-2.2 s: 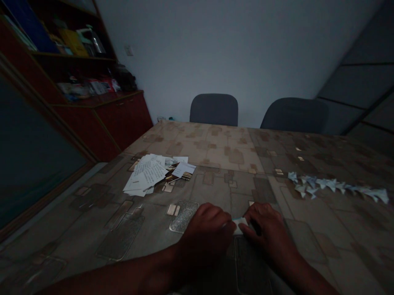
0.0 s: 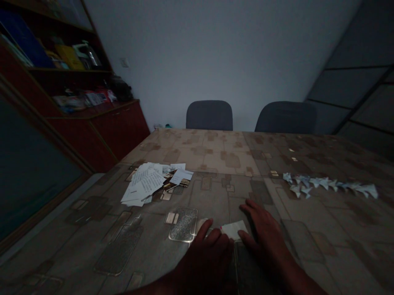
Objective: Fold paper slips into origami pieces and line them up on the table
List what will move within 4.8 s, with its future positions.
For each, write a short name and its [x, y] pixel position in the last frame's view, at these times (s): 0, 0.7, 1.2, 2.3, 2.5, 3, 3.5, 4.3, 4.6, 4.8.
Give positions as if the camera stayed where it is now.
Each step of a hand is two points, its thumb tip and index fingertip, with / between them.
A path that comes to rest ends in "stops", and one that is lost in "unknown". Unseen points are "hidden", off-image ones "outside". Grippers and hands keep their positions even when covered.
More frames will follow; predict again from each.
left hand: [237, 288]/[235, 249] [231, 282]/[231, 245] [230, 274]/[228, 246] [224, 273]/[227, 248] [223, 273]/[227, 249] [222, 238]/[222, 227] [235, 235]/[232, 243] [228, 233]/[229, 234] [229, 232]/[231, 235] [231, 235]/[234, 238]
right hand: [245, 228]/[242, 207] [248, 228]/[244, 207] [238, 229]/[237, 207] [246, 228]/[240, 217] [248, 224]/[239, 230] [247, 233]/[247, 242] [246, 233]/[246, 240] [247, 237]/[247, 243] [245, 237]/[246, 244] [243, 240]/[244, 245]

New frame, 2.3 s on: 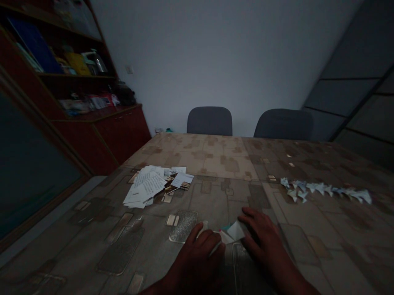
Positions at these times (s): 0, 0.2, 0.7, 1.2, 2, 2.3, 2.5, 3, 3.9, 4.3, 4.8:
blue and white paper slip: [231, 234] [232, 233] [235, 229] [238, 229] [237, 234] [237, 234] [238, 238] [240, 237] [235, 243] [235, 240] [235, 235]
left hand: [223, 276]/[227, 251] [222, 276]/[226, 252] [222, 240]/[222, 229] [234, 237]/[231, 245] [227, 235]/[228, 236] [228, 234]/[230, 237] [230, 237]/[233, 240] [238, 255]/[240, 241] [231, 241]/[230, 245] [226, 246]/[228, 239] [229, 247]/[230, 244]
right hand: [245, 231]/[239, 220] [247, 227]/[238, 233] [245, 234]/[246, 244] [244, 235]/[244, 242] [245, 239]/[245, 245] [244, 239]/[244, 245] [241, 241]/[243, 247] [243, 237]/[246, 244] [240, 237]/[242, 246] [239, 235]/[242, 241] [240, 231]/[240, 231]

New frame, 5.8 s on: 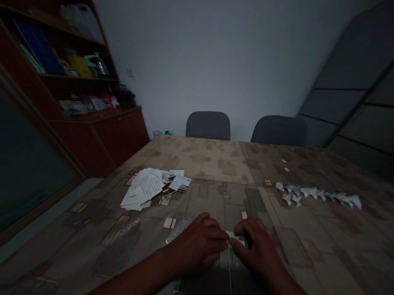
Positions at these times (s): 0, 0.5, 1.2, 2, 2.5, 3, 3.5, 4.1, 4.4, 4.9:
blue and white paper slip: [234, 238] [232, 239] [232, 240] [232, 241] [230, 240] [232, 241] [233, 245] [228, 241] [226, 245] [227, 245]
left hand: [222, 258]/[231, 253] [218, 262]/[231, 253] [219, 265]/[231, 252] [218, 265]/[230, 251] [217, 266]/[230, 251] [220, 256]/[228, 251] [220, 241]/[223, 237] [227, 239]/[225, 242] [223, 246]/[222, 246] [215, 256]/[223, 258]
right hand: [235, 239]/[238, 238] [241, 245]/[238, 239] [239, 253]/[234, 253] [241, 254]/[241, 263] [239, 251]/[234, 257] [245, 242]/[243, 250] [236, 240]/[235, 240] [233, 240]/[235, 244] [231, 253]/[233, 256] [231, 256]/[230, 256]

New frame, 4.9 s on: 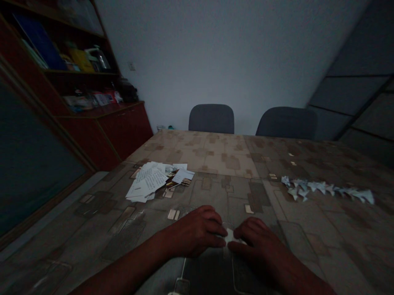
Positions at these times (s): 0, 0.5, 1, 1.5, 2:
left hand: [218, 246]/[225, 248] [221, 243]/[216, 248] [220, 250]/[222, 247] [220, 248]/[222, 246] [211, 231]/[214, 235]
right hand: [234, 247]/[233, 247] [241, 240]/[233, 241] [231, 231]/[231, 228] [232, 243]/[233, 249] [234, 245]/[231, 246]

